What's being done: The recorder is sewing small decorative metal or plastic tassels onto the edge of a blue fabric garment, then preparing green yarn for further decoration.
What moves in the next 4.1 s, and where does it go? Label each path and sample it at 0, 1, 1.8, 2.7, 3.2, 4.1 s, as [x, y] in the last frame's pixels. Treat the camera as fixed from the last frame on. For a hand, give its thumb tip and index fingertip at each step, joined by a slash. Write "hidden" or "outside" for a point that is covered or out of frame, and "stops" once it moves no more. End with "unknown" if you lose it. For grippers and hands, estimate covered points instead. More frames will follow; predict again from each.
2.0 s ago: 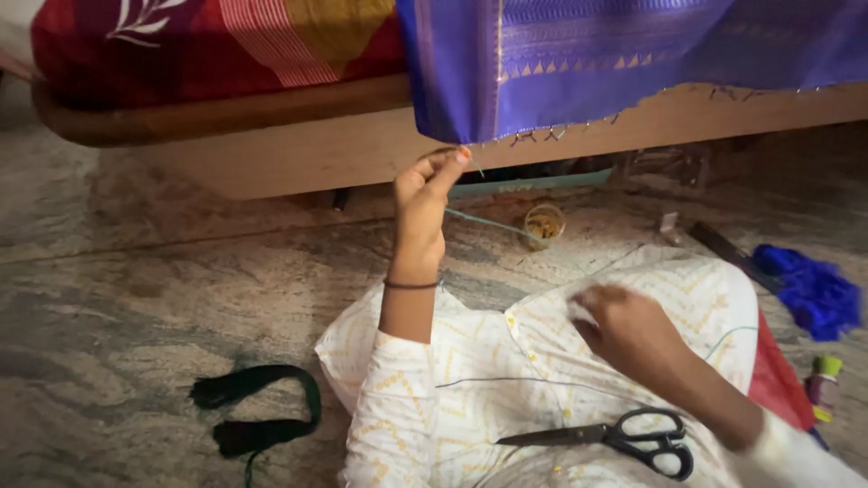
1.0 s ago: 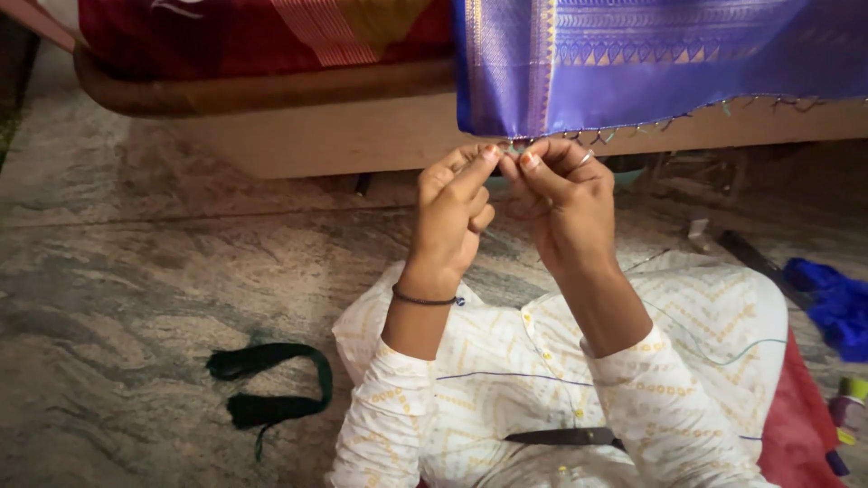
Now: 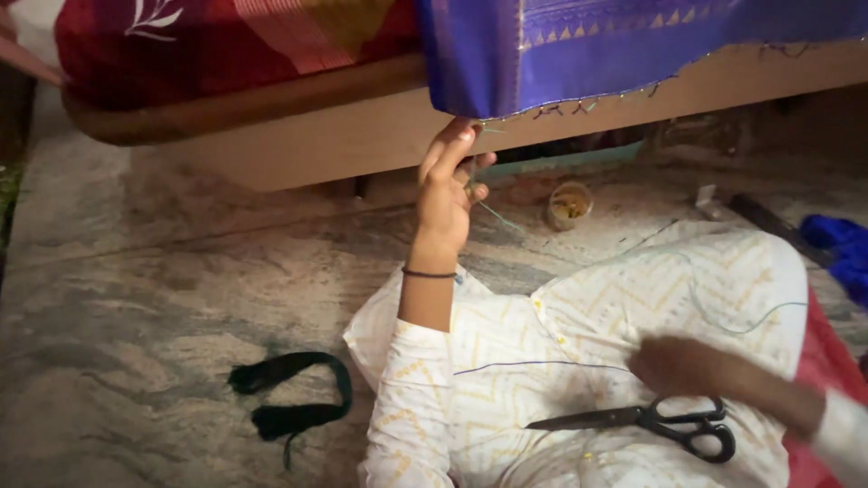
black-handled scissors: [637, 418] [615, 186] [649, 251] [583, 403] [611, 422] [608, 402]
blue silk sari with gold border: [617, 43] [613, 48] [629, 34] [644, 26] [617, 33] [617, 33]
teal thread: [522, 233] [567, 245] [496, 218] [634, 263] [522, 238] [638, 280]
dark blue thread with needle: [563, 362] [563, 362] [563, 362] [563, 362] [603, 345] [650, 324]
left hand: [465, 133]/[470, 113] [470, 149]/[478, 146] [470, 134]/[460, 125] [496, 119]/[499, 124] [468, 169]/[475, 167] [638, 304]/[628, 294]
right hand: [647, 389]/[645, 372] [644, 263]/[689, 250] [644, 297]/[672, 289] [640, 427]/[621, 404] [675, 444]/[652, 423] [660, 358]/[647, 343]

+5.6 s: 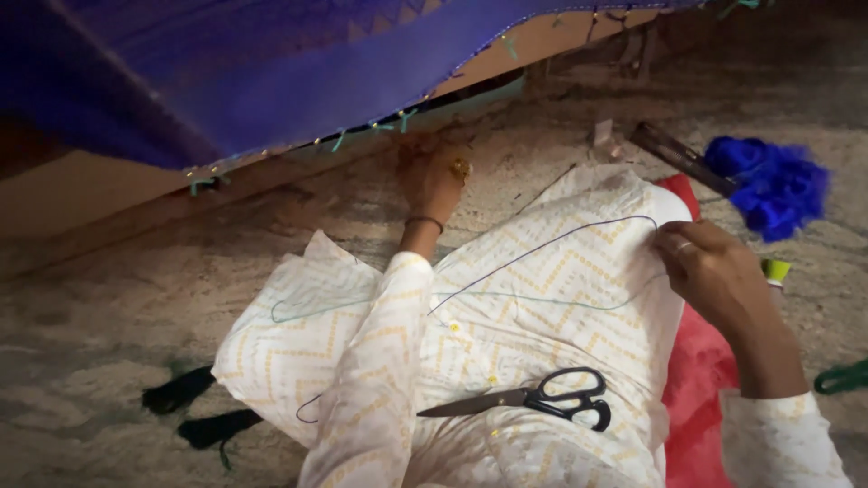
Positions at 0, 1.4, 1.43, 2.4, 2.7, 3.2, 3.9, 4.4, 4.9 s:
blue silk sari with gold border: [271, 68] [271, 68] [271, 68] [289, 63] [238, 83] [240, 85] [217, 89] [231, 88] [234, 91]
dark blue thread with needle: [522, 255] outside outside outside outside outside outside outside outside
left hand: [458, 162]/[455, 151] [243, 309]/[260, 299] [245, 308]/[262, 299] [166, 212]/[182, 206] [141, 236]/[144, 224] [151, 239]/[157, 239] [115, 248]/[145, 228] [126, 242]/[157, 226] [130, 242]/[157, 240]
right hand: [670, 253]/[656, 241] [270, 347]/[264, 340] [270, 346]/[264, 339] [263, 253]/[255, 234] [223, 231]/[222, 224] [209, 236]/[203, 221] [210, 242]/[203, 228] [214, 243]/[209, 230] [202, 245]/[197, 234]

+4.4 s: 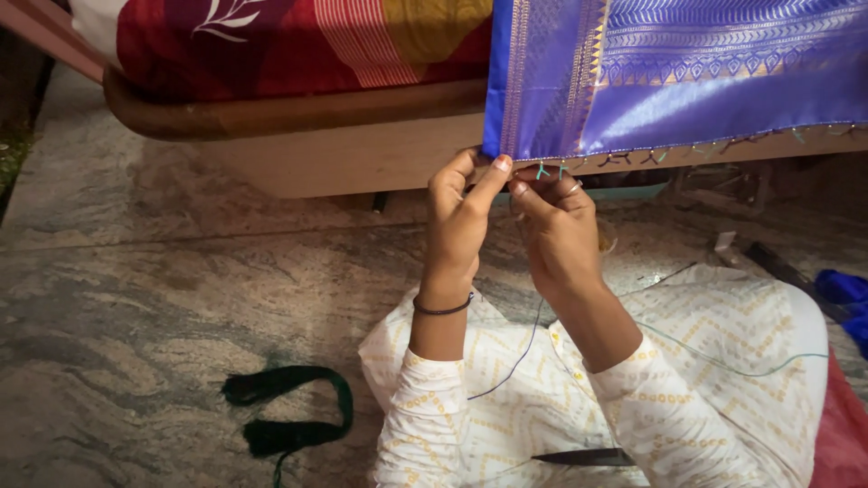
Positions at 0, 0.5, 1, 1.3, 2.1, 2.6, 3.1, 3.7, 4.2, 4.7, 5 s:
blue silk sari with gold border: [669, 73] [671, 75] [674, 71] [671, 73] [665, 80] [675, 72] [689, 75] [705, 94] [685, 99] [652, 115] [649, 116]
dark blue thread with needle: [533, 332] [534, 332] [535, 330] [535, 333] [533, 334] [520, 332] [570, 162] [661, 271] [545, 188] [507, 211] [506, 209]
left hand: [504, 157]/[515, 156] [500, 160]/[511, 165] [507, 160]/[518, 155] [504, 159]/[517, 155] [498, 163]/[515, 161] [511, 183]/[515, 170] [522, 179]/[533, 172] [536, 164]/[541, 158] [497, 214]/[499, 201] [494, 279]/[484, 278] [494, 282]/[485, 281]
right hand: [518, 185]/[523, 173] [517, 182]/[519, 173] [518, 187]/[522, 173] [517, 184]/[522, 174] [516, 179]/[519, 168] [536, 172]/[542, 164] [714, 300]/[714, 303] [811, 424]/[814, 432] [624, 220]/[623, 221] [515, 243]/[514, 236] [513, 245]/[507, 240]

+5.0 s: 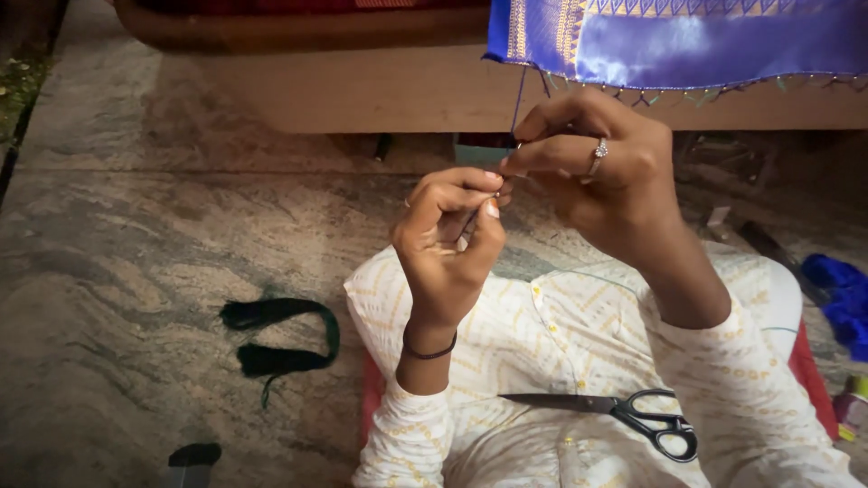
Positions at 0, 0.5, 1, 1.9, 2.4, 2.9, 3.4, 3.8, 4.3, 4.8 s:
blue silk sari with gold border: [671, 41] [675, 45] [673, 42] [716, 2] [716, 2] [716, 2] [716, 2] [716, 2] outside outside
dark blue thread with needle: [514, 129] [515, 138] [514, 138] [515, 146] [519, 145] [522, 127] [523, 122] [551, 108] [538, 110] [565, 98]
left hand: [494, 205]/[485, 201] [494, 207]/[487, 202] [492, 208]/[488, 203] [449, 203]/[452, 201] [496, 185]/[499, 182] [510, 126]/[517, 130] [505, 127]/[509, 132] [522, 112]/[523, 117] [519, 82]/[544, 97] [558, 98]/[557, 95]
right hand: [517, 167]/[511, 157] [518, 175]/[514, 161] [526, 173]/[517, 164] [691, 320]/[697, 313] [544, 215]/[540, 214] [549, 162]/[541, 140] [540, 128]/[541, 124] [562, 127]/[575, 115] [547, 121]/[544, 105] [578, 85]/[572, 89]

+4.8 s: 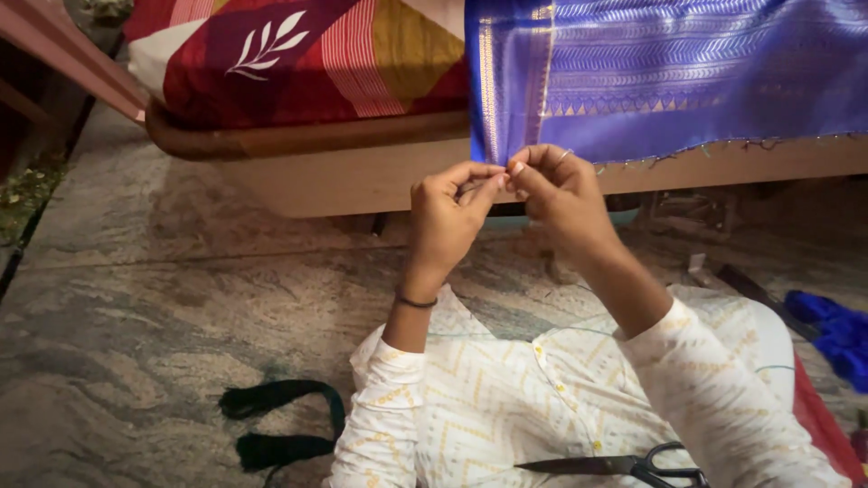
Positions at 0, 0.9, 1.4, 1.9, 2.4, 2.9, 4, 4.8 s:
blue silk sari with gold border: [665, 76] [618, 65] [623, 80] [625, 81] [633, 87] [647, 88] [612, 88] [632, 100]
dark blue thread with needle: [507, 176] [493, 181] [489, 185] [499, 193] [550, 300] [560, 318] [470, 191] [465, 184]
left hand: [501, 177]/[501, 174] [477, 178]/[478, 175] [473, 184]/[468, 190] [487, 188]/[484, 188] [497, 157]/[494, 189] [499, 182]/[501, 174] [458, 194]/[458, 191] [449, 199]/[446, 193]
right hand: [516, 166]/[511, 169] [501, 191]/[502, 186] [515, 186]/[506, 188] [514, 191]/[510, 190] [506, 217]/[495, 203] [521, 176]/[517, 179] [509, 185]/[502, 189] [521, 239]/[520, 239]

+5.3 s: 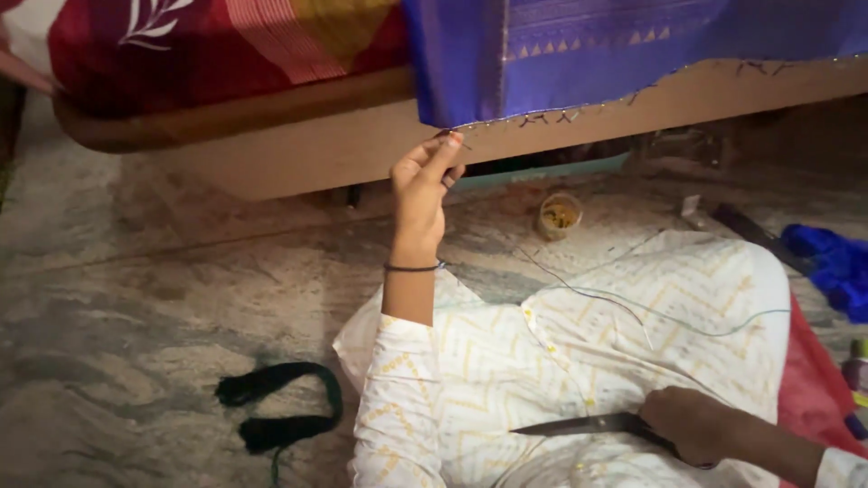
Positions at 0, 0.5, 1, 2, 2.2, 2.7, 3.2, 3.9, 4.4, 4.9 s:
black-handled scissors: [621, 423] [643, 252] [617, 206] [618, 248] [600, 356] [611, 412] [611, 412] [611, 412] hidden hidden
blue silk sari with gold border: [610, 47] [616, 41] [621, 31] [611, 39] stops
dark blue thread with needle: [542, 267] [565, 266] [560, 255] [567, 261] [570, 255] [553, 249] [482, 269] [637, 237] [672, 242] [648, 243]
left hand: [451, 139]/[456, 138] [441, 142]/[448, 136] [443, 151]/[449, 148] [430, 147]/[434, 150] [437, 141]/[435, 134] [455, 142]/[456, 142] [330, 229]/[322, 220] [471, 224]/[470, 224] [552, 204]/[551, 185] [541, 197]/[522, 188]
right hand: [671, 437]/[666, 430] [638, 302]/[668, 292] [627, 269]/[661, 255] [619, 294]/[641, 272] [637, 390]/[636, 374] [652, 380]/[629, 349] [606, 273]/[594, 275] [785, 265]/[778, 258] [656, 299]/[657, 298] [653, 304]/[655, 304]

